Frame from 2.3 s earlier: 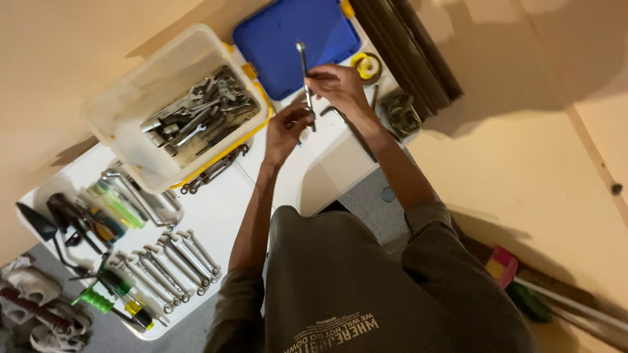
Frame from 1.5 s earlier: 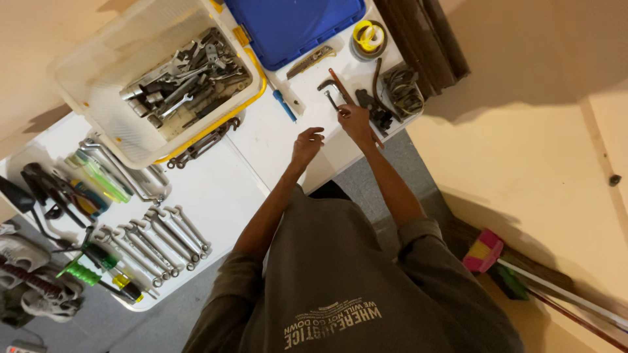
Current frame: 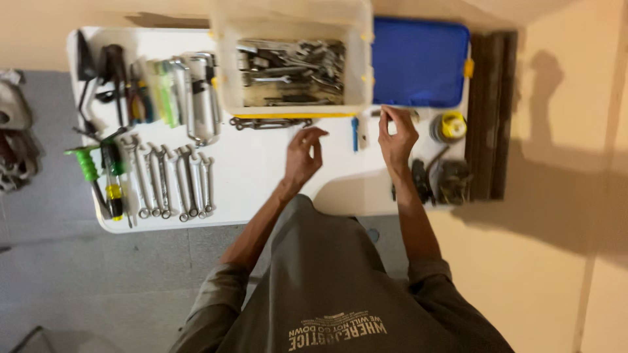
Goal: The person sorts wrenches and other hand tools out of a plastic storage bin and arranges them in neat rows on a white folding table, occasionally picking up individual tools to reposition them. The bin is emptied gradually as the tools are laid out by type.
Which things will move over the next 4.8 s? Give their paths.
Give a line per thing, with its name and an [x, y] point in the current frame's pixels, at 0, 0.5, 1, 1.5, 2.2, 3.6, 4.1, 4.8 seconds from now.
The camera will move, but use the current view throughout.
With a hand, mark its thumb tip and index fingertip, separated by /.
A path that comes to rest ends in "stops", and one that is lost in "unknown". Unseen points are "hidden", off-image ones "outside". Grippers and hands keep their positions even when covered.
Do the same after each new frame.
small black-handled screwdriver: hidden hidden hidden hidden [276, 85] [157, 195] [152, 198] [146, 202]
left hand: [315, 142]/[325, 135] [236, 63]/[244, 52] [247, 72]/[258, 60] [251, 79]/[260, 68] [225, 69]/[229, 62] [151, 214]/[143, 211] [108, 190]/[113, 193] [234, 68]/[233, 67]
right hand: [383, 113]/[386, 106] [291, 87]/[289, 83] [296, 87]/[299, 90] [289, 102]/[297, 94] [287, 97]/[285, 79] [154, 170]/[158, 169] [154, 148]/[155, 144] [311, 78]/[309, 70]

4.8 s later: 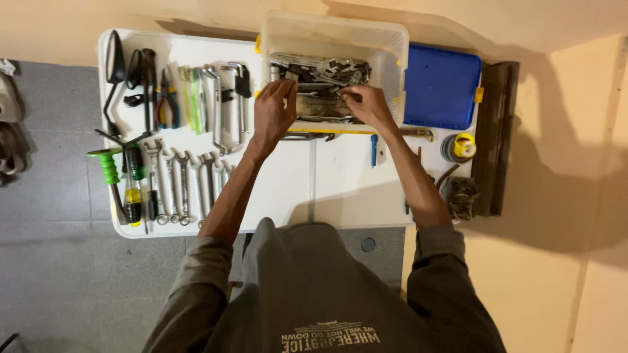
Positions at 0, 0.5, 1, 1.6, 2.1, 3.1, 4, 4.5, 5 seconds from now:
short grey metal tube: hidden hidden [310, 90] [369, 106] [392, 229] [405, 197] stops
left hand: [295, 86]/[293, 85] [306, 75]/[305, 75] [305, 72]/[303, 71] [353, 100]/[353, 88] [396, 226]/[393, 218] [406, 199]/[401, 191] [355, 187]/[356, 180] [274, 144]/[278, 131] [254, 86]/[258, 67]
right hand: [347, 99]/[344, 92] [336, 108]/[333, 108] [329, 105]/[328, 106] [379, 123]/[373, 118] [397, 243]/[391, 234] [407, 206]/[414, 202] [437, 159]/[438, 165] [339, 84]/[345, 85] [318, 86]/[316, 81]

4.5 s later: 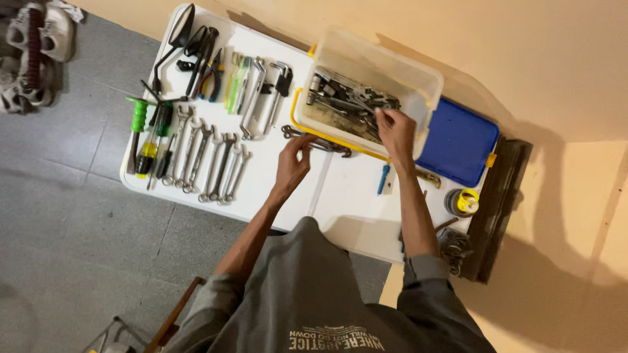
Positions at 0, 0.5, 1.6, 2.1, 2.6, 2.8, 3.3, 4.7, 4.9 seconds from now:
short black rod: hidden [347, 101] [376, 109] [402, 223] [415, 228] [411, 231] [417, 236] hidden hidden
left hand: [307, 148]/[314, 138] [304, 95]/[312, 80] [364, 108]/[360, 92] [410, 221]/[406, 216] [413, 229]/[407, 224] [415, 226]/[410, 222] [428, 224]/[421, 223] [307, 111]/[309, 97] [303, 109]/[307, 97]
right hand: [378, 111]/[383, 113] [356, 111]/[354, 106] [381, 125]/[386, 118] [398, 242]/[402, 236] [417, 252]/[421, 248] [413, 247]/[420, 244] [413, 248]/[417, 246] [350, 114]/[347, 107] [340, 107]/[340, 98]

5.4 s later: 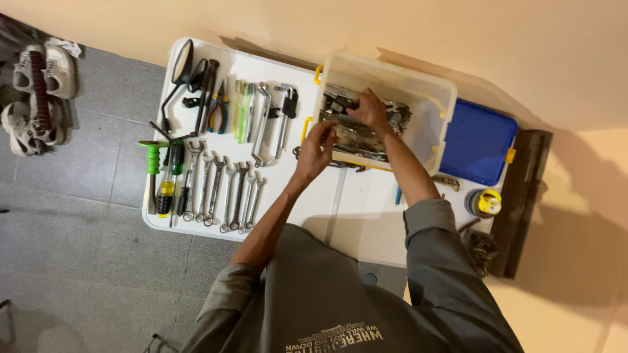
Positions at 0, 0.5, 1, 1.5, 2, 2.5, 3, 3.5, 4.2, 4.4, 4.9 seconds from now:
dark cylindrical socket: [351, 103] [476, 136] [453, 175] [440, 169] hidden hidden hidden [421, 176] stops
small dark metal fitting: hidden hidden hidden hidden hidden [399, 119] [419, 127] [475, 229] [458, 269] [457, 262] [465, 256]
left hand: [332, 134]/[335, 123] [377, 142]/[383, 136] [441, 181]/[447, 176] [409, 186]/[413, 179] [372, 152]/[379, 146] [356, 138]/[361, 130] [366, 138]/[372, 126] [473, 225]/[471, 216] [446, 253]/[448, 246] [447, 253]/[449, 248] [440, 238]/[444, 234]
right hand: [346, 111]/[354, 101] [457, 136]/[461, 125] [439, 174]/[443, 169] [429, 171]/[434, 162] [463, 136]/[465, 130] [394, 126]/[398, 119] [417, 131]/[424, 123] [483, 240]/[484, 225] [461, 270]/[459, 265] [457, 263]/[458, 259] [465, 263]/[467, 261]

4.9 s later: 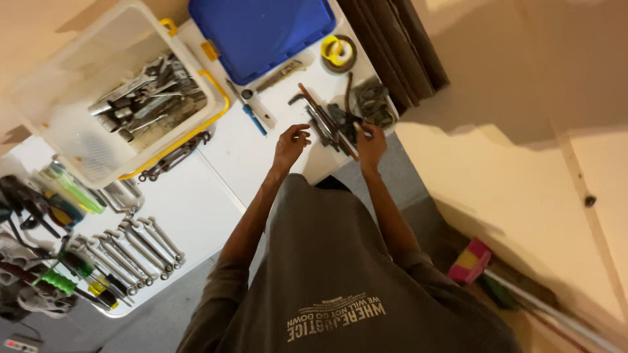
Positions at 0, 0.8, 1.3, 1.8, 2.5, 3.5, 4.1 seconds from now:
flat silver metal bracket: hidden hidden [170, 51] [159, 59] [294, 151] [330, 130] [333, 115]
left hand: [303, 134]/[308, 126] [106, 142]/[95, 126] [86, 140]/[79, 128] [86, 127]/[84, 114] [282, 145]/[287, 140] [289, 148]/[295, 140] [278, 144]/[283, 135]
right hand: [361, 130]/[365, 126] [149, 80]/[137, 72] [165, 59]/[144, 42] [151, 55]/[150, 50] [305, 152]/[303, 148] [332, 138]/[335, 132] [336, 132]/[337, 130]

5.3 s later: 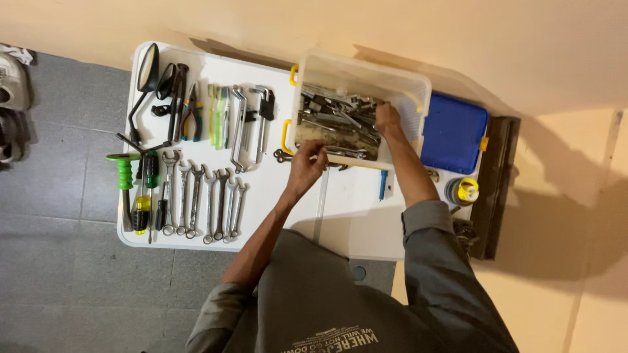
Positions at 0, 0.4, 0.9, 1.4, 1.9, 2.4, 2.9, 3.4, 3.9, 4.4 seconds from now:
small thin dark metal piece: hidden [380, 103] [400, 121] [448, 191] [468, 240] [453, 245] hidden hidden hidden hidden
small silver metal piece: hidden hidden hidden hidden hidden hidden hidden hidden [360, 99] [374, 117]
left hand: [325, 150]/[327, 143] [321, 149]/[325, 143] [351, 155]/[352, 145] [447, 190]/[444, 184] [470, 225]/[464, 218] [454, 229]/[457, 226] [450, 215]/[456, 212] [375, 156]/[382, 147] [337, 147]/[343, 142] [360, 151]/[355, 131]
right hand: [380, 118]/[377, 99] [384, 107]/[380, 96] [396, 124]/[397, 120] [454, 196]/[453, 187] [469, 242]/[471, 237] [453, 246]/[454, 244] [471, 229]/[474, 227] [414, 125]/[415, 120] [357, 99]/[360, 94] [379, 126]/[376, 123]

